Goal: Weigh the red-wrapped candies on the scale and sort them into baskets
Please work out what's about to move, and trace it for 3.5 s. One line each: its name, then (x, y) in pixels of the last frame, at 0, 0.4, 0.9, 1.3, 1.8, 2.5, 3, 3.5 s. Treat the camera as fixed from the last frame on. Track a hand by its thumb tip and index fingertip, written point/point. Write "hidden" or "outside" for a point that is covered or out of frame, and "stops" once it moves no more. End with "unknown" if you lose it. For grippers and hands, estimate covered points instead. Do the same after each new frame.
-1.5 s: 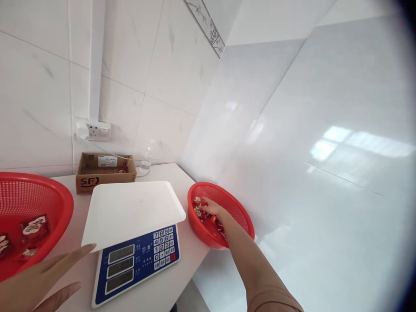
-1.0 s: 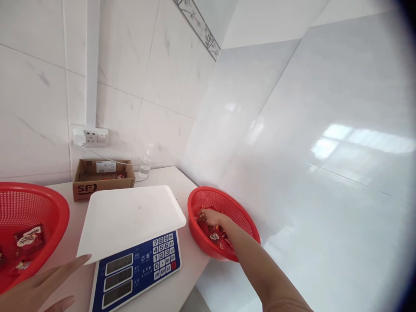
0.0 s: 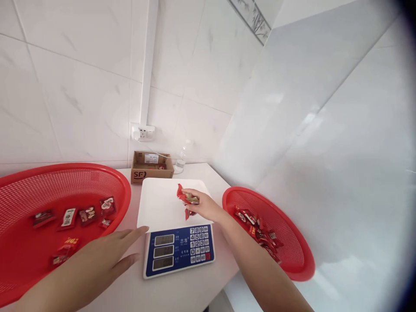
large red snack packet: (186, 197) (155, 205) (155, 205) (153, 207) (151, 236) (150, 229) (155, 209) (155, 209)
pink and gold candy: (193, 200) (167, 204) (172, 208) (172, 208) (172, 208) (172, 208) (175, 208) (173, 201)
dark red candy: (189, 212) (182, 204) (188, 209) (195, 214) stops
left hand: (134, 253)/(144, 231) (132, 251)/(145, 230) (131, 252)/(145, 230) (136, 234)/(143, 214) (147, 231)/(151, 240) (133, 207)/(135, 212) (122, 206)/(122, 197) (124, 208)/(124, 198)
right hand: (186, 208)/(181, 191) (180, 201)/(174, 197) (171, 200)/(170, 194) (161, 211)/(153, 211) (160, 234)/(163, 228) (173, 217)/(170, 216) (179, 213)/(171, 206) (194, 217)/(187, 208)

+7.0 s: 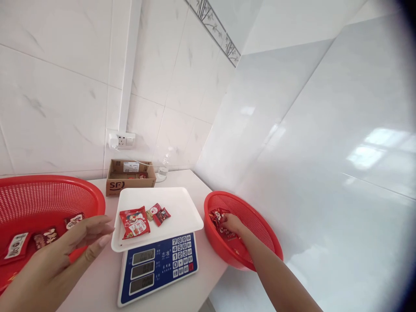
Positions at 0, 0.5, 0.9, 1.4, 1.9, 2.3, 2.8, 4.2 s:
handful of red candies: hidden (217, 220) (222, 199) (168, 207) (171, 206) (124, 250) (119, 250) (58, 246)

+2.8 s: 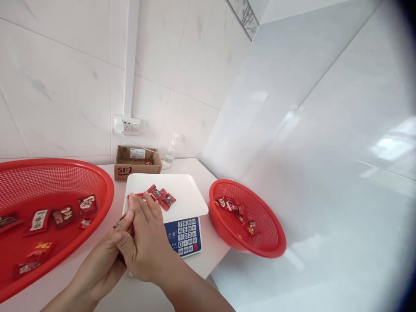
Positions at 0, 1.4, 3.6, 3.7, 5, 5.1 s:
handful of red candies: (128, 229) (71, 222) (133, 238) (132, 238) (71, 208) (54, 211)
dark red candy: hidden (161, 199) (174, 202) stops
small red and yellow candy: hidden hidden (141, 228) (139, 232) (161, 211) (161, 211)
left hand: (141, 216)/(143, 201) (75, 198)/(86, 190) (139, 210)/(144, 220) (140, 209)/(144, 220) (59, 189)/(82, 195) (41, 186)/(67, 197)
right hand: (105, 235)/(126, 197) (170, 199)/(165, 194) (146, 234)/(144, 221) (143, 236)/(139, 222) (190, 215)/(186, 216) (194, 219)/(191, 220)

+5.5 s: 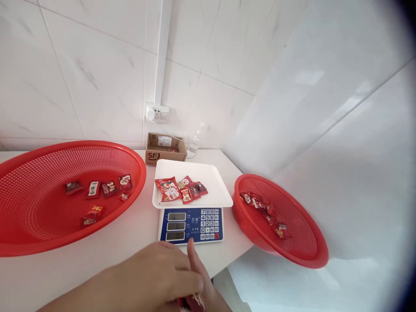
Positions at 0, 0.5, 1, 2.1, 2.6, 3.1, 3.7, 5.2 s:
large red snack packet: (168, 189) (168, 189) (168, 189) (168, 189) (169, 189) (160, 184) (101, 191) (101, 191)
handful of red candies: (191, 302) (193, 285) (172, 276) (166, 273) stops
red plastic basket: hidden hidden outside (36, 196) (73, 185) stops
left hand: outside/(196, 309) (192, 296)/(196, 288) (169, 285)/(181, 263) (103, 212)/(122, 195) (165, 203)/(171, 195) (148, 191)/(156, 193) (167, 190)/(170, 181) unknown
right hand: (192, 235)/(163, 249) (198, 239)/(168, 256) (169, 250)/(150, 252) (167, 271)/(160, 273) (168, 271)/(160, 272) (169, 271)/(160, 271) stops

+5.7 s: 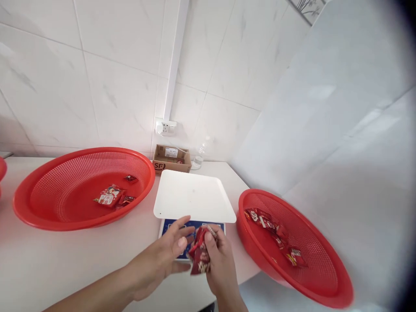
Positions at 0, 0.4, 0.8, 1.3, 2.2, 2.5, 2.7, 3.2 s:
handful of red candies: (201, 250) (177, 226) (170, 216) (168, 212) (164, 217) (159, 216) (160, 211) (167, 216)
small red candy: hidden hidden (173, 205) (174, 197) (180, 190) stops
red candy with white label: hidden hidden hidden hidden (170, 213) (182, 204) (191, 203) (192, 204)
left hand: (186, 234)/(190, 216) (179, 221)/(182, 208) (172, 212)/(174, 202) (167, 209)/(169, 201) (165, 202)/(162, 209) (163, 199)/(161, 201) (164, 204)/(162, 201) (173, 215)/(170, 215)
right hand: (202, 232)/(197, 234) (183, 218)/(177, 209) (180, 203)/(173, 200) (182, 192)/(176, 191) (176, 204)/(176, 214) (188, 197)/(188, 207) (195, 198)/(193, 197) (177, 216)/(177, 221)

